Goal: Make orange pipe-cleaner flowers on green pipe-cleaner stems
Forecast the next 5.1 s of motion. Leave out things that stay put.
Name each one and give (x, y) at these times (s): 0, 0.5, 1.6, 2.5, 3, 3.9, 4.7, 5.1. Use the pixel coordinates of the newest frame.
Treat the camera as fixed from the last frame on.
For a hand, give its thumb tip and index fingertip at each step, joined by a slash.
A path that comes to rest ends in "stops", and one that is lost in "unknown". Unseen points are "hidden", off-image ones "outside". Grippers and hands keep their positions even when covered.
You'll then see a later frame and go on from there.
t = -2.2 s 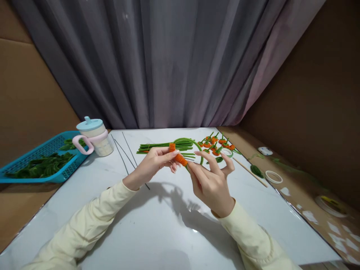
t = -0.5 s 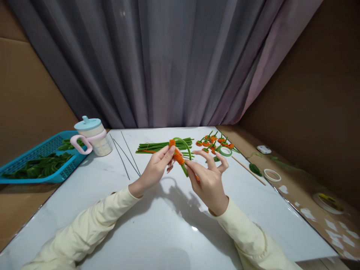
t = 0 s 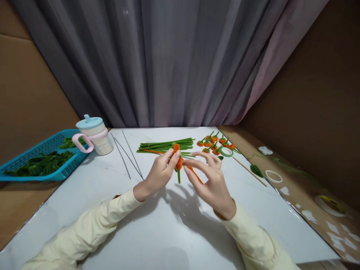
orange pipe-cleaner flower on green stem: (178, 158) (185, 165) (185, 164) (187, 165) (182, 161) (182, 185) (181, 175) (176, 176)
left hand: (181, 153)/(176, 165) (189, 163)/(187, 174) (190, 162)/(186, 169) (188, 163)/(181, 177) (177, 164)/(181, 162) (180, 179)/(170, 187) (174, 177)/(178, 182) (180, 181)/(174, 185)
right hand: (187, 168)/(184, 166) (190, 166)/(189, 170) (193, 165)/(192, 170) (192, 165)/(191, 157) (192, 164)/(190, 161) (178, 183)/(178, 185) (180, 183)/(181, 172) (183, 178)/(184, 179)

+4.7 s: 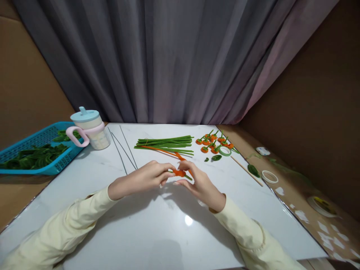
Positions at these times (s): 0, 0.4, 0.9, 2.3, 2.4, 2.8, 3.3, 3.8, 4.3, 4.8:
orange pipe-cleaner flower on green stem: (179, 173) (173, 173) (169, 184) (169, 167) (171, 167) (176, 170) (175, 173) (177, 171) (177, 170) (177, 162)
left hand: (172, 174)/(176, 179) (178, 179)/(172, 182) (181, 178)/(164, 191) (177, 173)/(169, 173) (178, 172)/(173, 173) (180, 174)/(177, 175) (181, 177)/(173, 178) (178, 176)/(175, 179) (178, 179)/(177, 178) (175, 169)/(168, 177)
right hand: (177, 181)/(179, 169) (181, 176)/(181, 177) (180, 182)/(178, 187) (180, 178)/(180, 181) (179, 179)/(180, 185) (177, 182)/(177, 188) (183, 176)/(185, 183) (184, 179)/(187, 185) (189, 184)/(191, 187) (193, 169)/(196, 175)

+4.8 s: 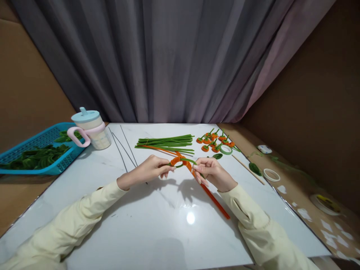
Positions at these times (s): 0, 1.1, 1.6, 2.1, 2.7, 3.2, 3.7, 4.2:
orange pipe-cleaner flower on green stem: (177, 160) (173, 169) (170, 164) (173, 178) (170, 179) (172, 174) (174, 182) (174, 182)
left hand: (176, 168)/(169, 176) (169, 169)/(176, 173) (164, 164)/(169, 170) (173, 175)/(172, 183) (168, 176)/(166, 184) (172, 173)/(171, 174) (180, 175)/(178, 178) (178, 178)/(176, 181)
right hand: (194, 167)/(197, 173) (193, 169)/(195, 174) (194, 169)/(197, 175) (180, 176)/(176, 178) (192, 182)/(181, 181) (183, 174)/(181, 176) (179, 177)/(179, 179) (180, 178)/(184, 177)

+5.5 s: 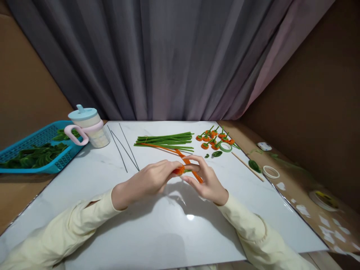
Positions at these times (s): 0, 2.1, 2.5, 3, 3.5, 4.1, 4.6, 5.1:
orange pipe-cleaner flower on green stem: (179, 170) (175, 180) (175, 184) (173, 189) (170, 188) (170, 182) (166, 178) (164, 179)
left hand: (175, 175)/(183, 170) (166, 178)/(169, 184) (168, 189)/(173, 182) (166, 190)/(171, 188) (175, 201)/(176, 192) (171, 170)/(178, 187) (175, 179)/(175, 188) (170, 182)/(171, 190)
right hand: (183, 177)/(184, 162) (184, 184)/(178, 187) (181, 190)/(177, 189) (184, 192)/(176, 193) (182, 195)/(173, 192) (187, 181)/(179, 184) (188, 176)/(175, 181) (186, 170)/(173, 180)

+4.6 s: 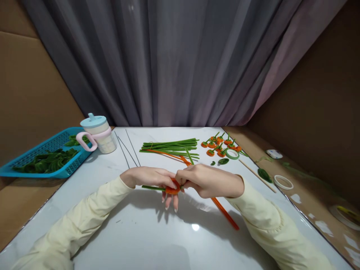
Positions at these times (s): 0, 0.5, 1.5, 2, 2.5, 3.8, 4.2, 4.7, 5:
orange pipe-cleaner flower on green stem: (173, 187) (171, 188) (171, 180) (172, 191) (177, 169) (174, 160) (173, 165) (173, 167) (174, 169)
left hand: (182, 189)/(181, 197) (177, 192)/(178, 200) (177, 182)/(175, 188) (173, 192)/(179, 200) (180, 169)/(181, 172) (179, 165)/(182, 160) (177, 173)/(179, 163) (179, 175)/(178, 169) (178, 176)/(179, 171)
right hand: (195, 185)/(181, 190) (193, 179)/(180, 189) (181, 181)/(177, 183) (183, 191)/(179, 195) (186, 163)/(187, 160) (180, 166)/(179, 167) (180, 169)/(178, 167) (182, 170)/(178, 172) (183, 172)/(178, 176)

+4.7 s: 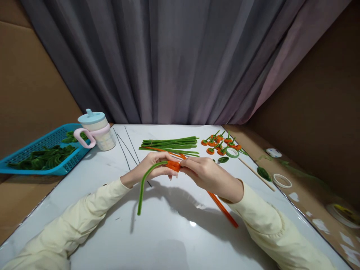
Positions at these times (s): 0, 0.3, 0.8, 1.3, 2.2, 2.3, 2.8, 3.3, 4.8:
orange pipe-cleaner flower on green stem: (173, 165) (174, 168) (176, 171) (174, 177) (175, 169) (176, 169) (178, 170) (179, 177) (178, 174)
left hand: (179, 173)/(179, 168) (178, 174)/(179, 169) (165, 153)/(172, 152) (182, 177)/(177, 179) (183, 168)/(181, 168) (183, 170)/(181, 170) (184, 168)/(180, 169) (186, 176)/(183, 179) (185, 175)/(186, 175)
right hand: (182, 168)/(178, 170) (183, 170)/(178, 174) (185, 171)/(184, 178) (183, 176)/(182, 182) (182, 173)/(182, 176) (183, 176)/(182, 180) (185, 172)/(185, 180) (182, 181)/(184, 186) (194, 176)/(188, 183)

